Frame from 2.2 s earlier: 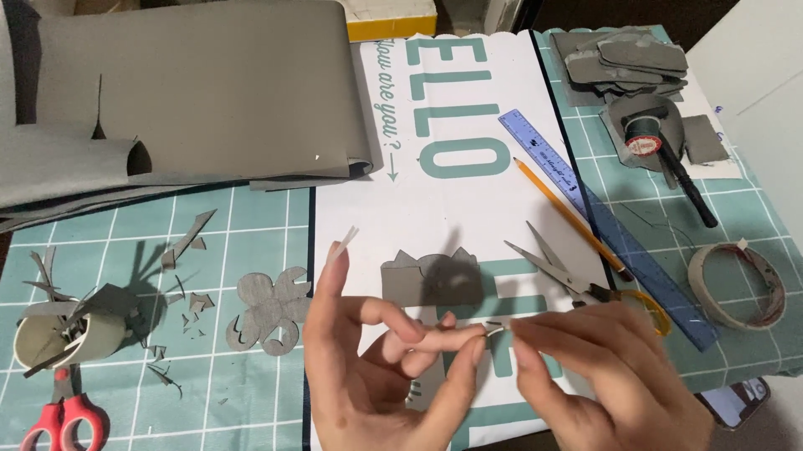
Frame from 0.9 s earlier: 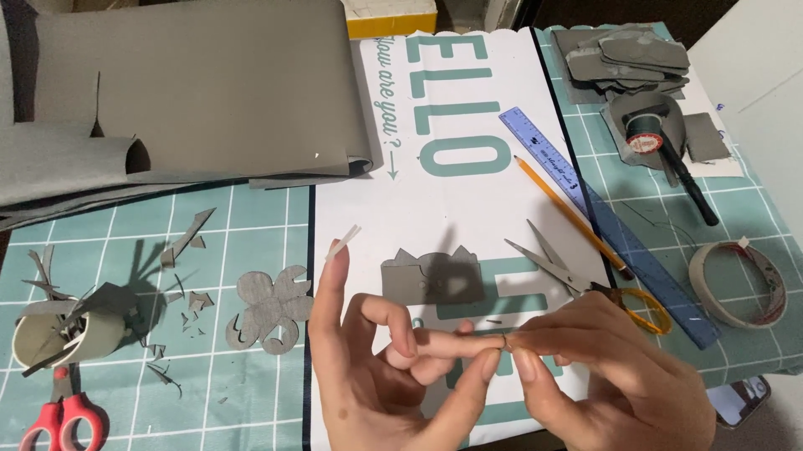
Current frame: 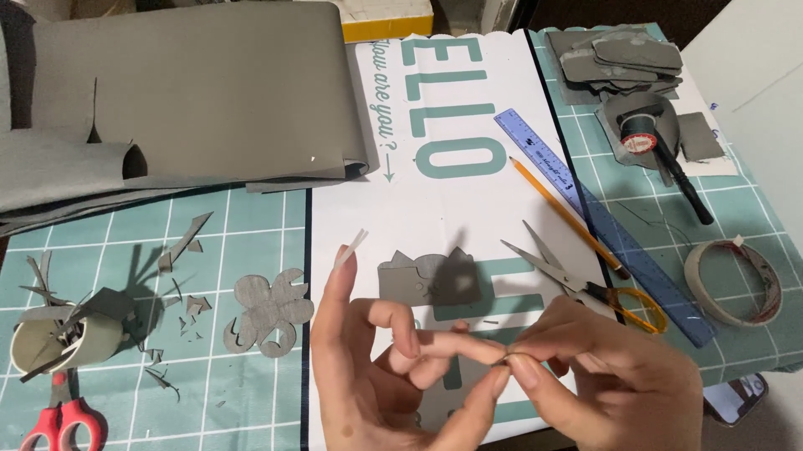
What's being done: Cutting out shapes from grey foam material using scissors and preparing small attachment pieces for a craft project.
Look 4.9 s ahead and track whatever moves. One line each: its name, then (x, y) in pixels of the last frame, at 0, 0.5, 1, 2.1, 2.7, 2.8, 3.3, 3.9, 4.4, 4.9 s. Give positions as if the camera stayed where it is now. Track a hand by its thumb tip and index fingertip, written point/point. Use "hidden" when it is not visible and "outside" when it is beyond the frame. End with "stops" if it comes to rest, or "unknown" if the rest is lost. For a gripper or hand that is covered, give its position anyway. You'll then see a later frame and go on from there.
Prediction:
thin white tape strip: (351, 247) (352, 243) (348, 254) (383, 376) (385, 347) (399, 356) (356, 249) hidden hidden (439, 254)
left hand: (505, 367)/(350, 250) (507, 369)/(354, 248) (510, 375)/(345, 260) (454, 376)/(440, 384) (453, 365)/(440, 385) (481, 379)/(446, 367) (498, 366)/(355, 256) (178, 307)/(48, 295) (227, 343)/(101, 284) (493, 383)/(436, 260)
right hand: (517, 355)/(510, 357) (521, 366)/(506, 362) (518, 369)/(511, 362) (517, 368)/(514, 362) (521, 364)/(515, 354) (518, 366)/(518, 353) (518, 365)/(521, 349) (531, 351)/(517, 346) (524, 350)/(514, 338) (517, 381)/(509, 370)

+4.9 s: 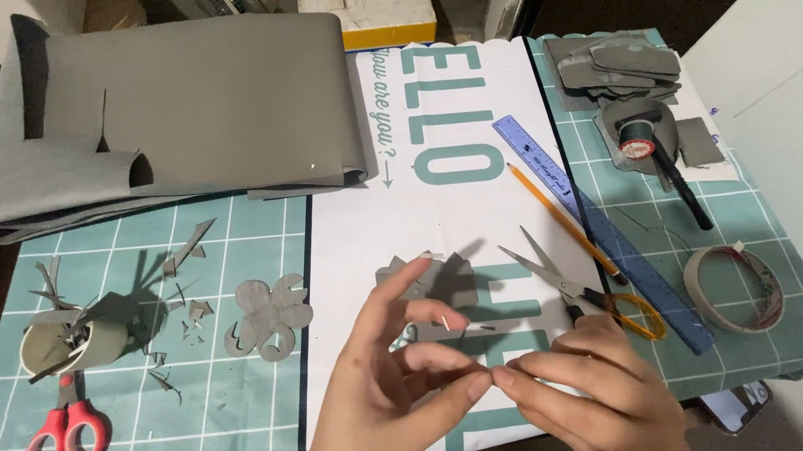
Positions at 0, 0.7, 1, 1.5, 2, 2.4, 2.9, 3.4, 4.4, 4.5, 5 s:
thin white tape strip: (433, 256) (409, 250) (381, 245) hidden hidden hidden hidden hidden hidden hidden hidden
tiny grey foam sliver: (491, 370) (485, 342) (481, 326) (448, 285) (449, 284) (447, 286) (450, 287) hidden hidden hidden hidden
left hand: (484, 381)/(431, 261) (476, 354)/(404, 253) (443, 338)/(375, 250) (406, 312)/(390, 247) (417, 290)/(386, 221) (429, 289)/(388, 217) (438, 292)/(385, 218) (455, 286)/(398, 219) (446, 282)/(413, 229) stops
right hand: (511, 381)/(502, 369) (498, 355)/(495, 349) (496, 330)/(501, 350) (448, 288)/(455, 297) (454, 285)/(461, 293) (453, 286)/(458, 295) (454, 283)/(481, 291) unknown

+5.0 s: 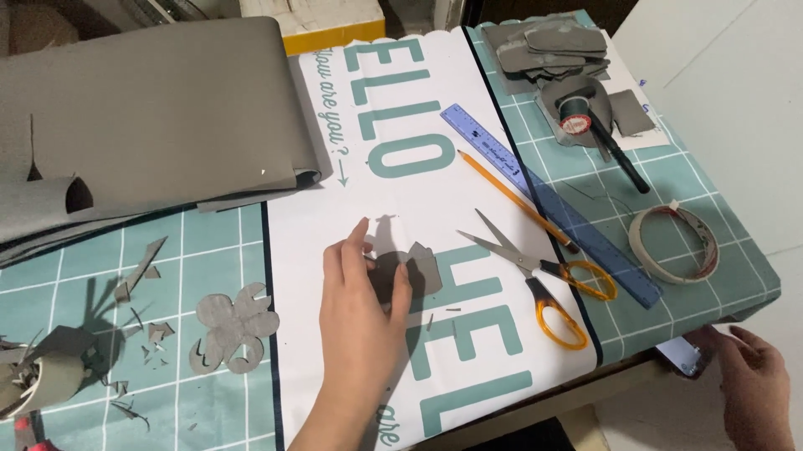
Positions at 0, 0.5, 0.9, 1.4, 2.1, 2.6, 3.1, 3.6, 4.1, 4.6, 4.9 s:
thin white tape strip: hidden hidden (488, 357) (461, 345) (435, 313) (424, 314) (427, 315) (431, 313) (437, 304) stops
left hand: (398, 269)/(366, 223) (494, 338)/(505, 319) (477, 355)/(479, 354) (455, 346)/(448, 347) (426, 331)/(415, 328) (428, 320)/(413, 319) (427, 320)/(416, 319) (425, 325)/(410, 309) (429, 320)/(427, 290) (421, 315)/(435, 300) (426, 323)/(421, 302)
right hand: (703, 328)/(722, 332) (634, 347)/(649, 316) (496, 358)/(490, 347) (473, 349)/(472, 349) (445, 317)/(435, 296) (430, 311)/(430, 312) (433, 305)/(436, 302) (437, 300)/(443, 301) (460, 298)/(464, 296) (472, 296)/(474, 302) (470, 298)/(471, 298)

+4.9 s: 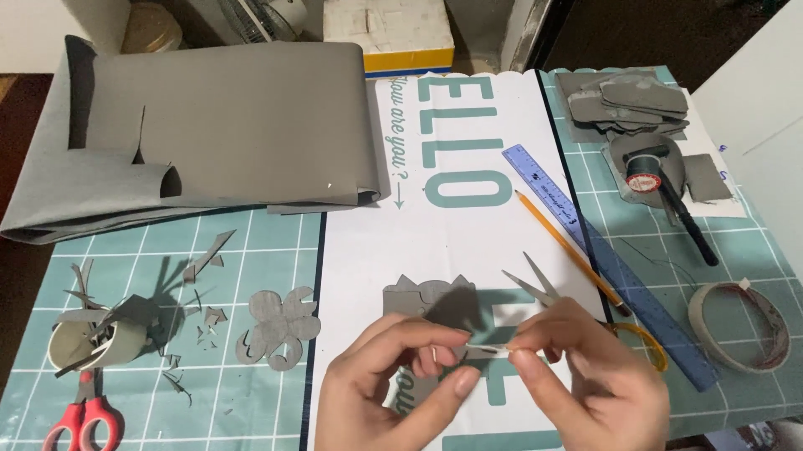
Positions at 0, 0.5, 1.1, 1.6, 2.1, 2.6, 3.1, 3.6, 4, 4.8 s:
thin white tape strip: (484, 352) (489, 379) (437, 354) (451, 392) (466, 391) (444, 369) (431, 348) (467, 369) (482, 363) (491, 357)
left hand: (473, 368)/(470, 346) (476, 368)/(472, 378) (416, 357)/(423, 359) (438, 392)/(437, 392) (451, 401)/(448, 398) (401, 362)/(430, 341) (399, 366)/(412, 326) (432, 395)/(445, 339) (459, 401)/(466, 342) (470, 355)/(458, 362)
right hand: (518, 349)/(518, 349) (518, 385)/(508, 368) (540, 332)/(539, 328) (495, 387)/(487, 373) (486, 396)/(483, 393) (491, 387)/(486, 382) (476, 399)/(458, 383) (482, 379)/(473, 370) (495, 365)/(481, 363) (530, 370)/(528, 365)

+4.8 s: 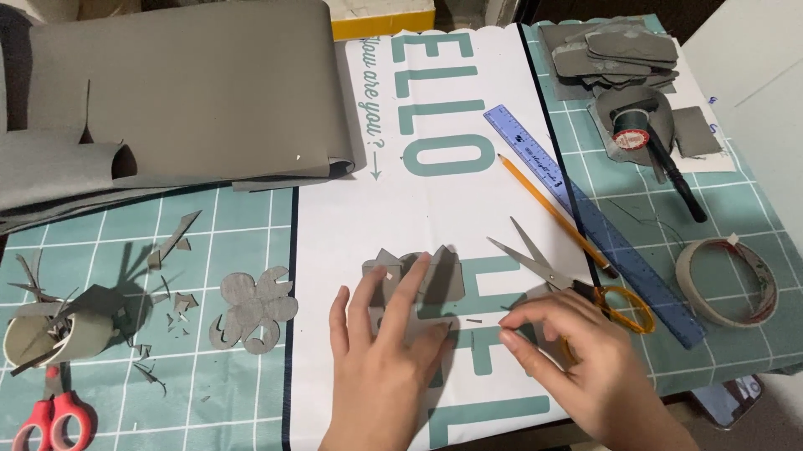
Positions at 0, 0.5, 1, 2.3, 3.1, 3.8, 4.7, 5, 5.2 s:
thin white tape strip: (470, 327) (476, 324) (474, 312) (403, 307) (403, 311) hidden hidden hidden hidden
tiny grey foam sliver: (458, 323) (464, 339) (471, 357) (476, 365) (473, 359) (467, 368) (474, 370) stops
left hand: (448, 327)/(435, 335) (447, 335)/(431, 346) (458, 357)/(446, 355) (457, 364)/(461, 367) (458, 368)/(465, 364) (450, 370)/(450, 373) (456, 359)/(453, 359) (462, 350)/(461, 364) (468, 352)/(461, 361)
right hand: (509, 338)/(508, 333) (493, 356)/(489, 321) (483, 362)/(484, 343) (484, 373)/(492, 375) (478, 361)/(483, 362) (474, 372)/(466, 374) (487, 372)/(475, 368) stops

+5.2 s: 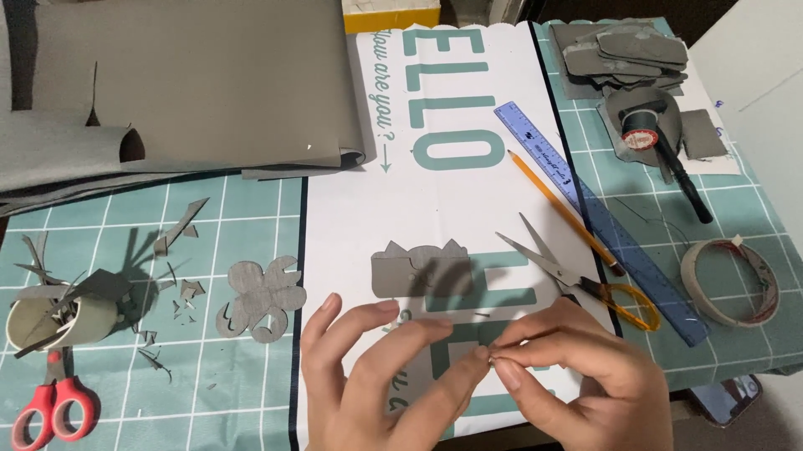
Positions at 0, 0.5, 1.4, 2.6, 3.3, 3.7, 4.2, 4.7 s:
thin white tape strip: hidden hidden hidden hidden hidden hidden (423, 315) (442, 332)
tiny grey foam sliver: (489, 357) (487, 354) (496, 372) (496, 367) (498, 364) (500, 370) (498, 379) (496, 388)
left hand: (488, 343)/(483, 351) (460, 349)/(459, 349) (488, 354)/(494, 377) (486, 354)/(494, 371) (463, 359)/(462, 334) (485, 372)/(484, 368) (487, 378)/(486, 378) (488, 380)/(482, 388)
right hand: (502, 363)/(494, 360) (502, 360)/(490, 351) (506, 369)/(502, 369) (508, 362)/(498, 365) (514, 361)/(498, 356) (515, 364)/(500, 364) (500, 373)/(506, 365) (501, 383)/(506, 388)

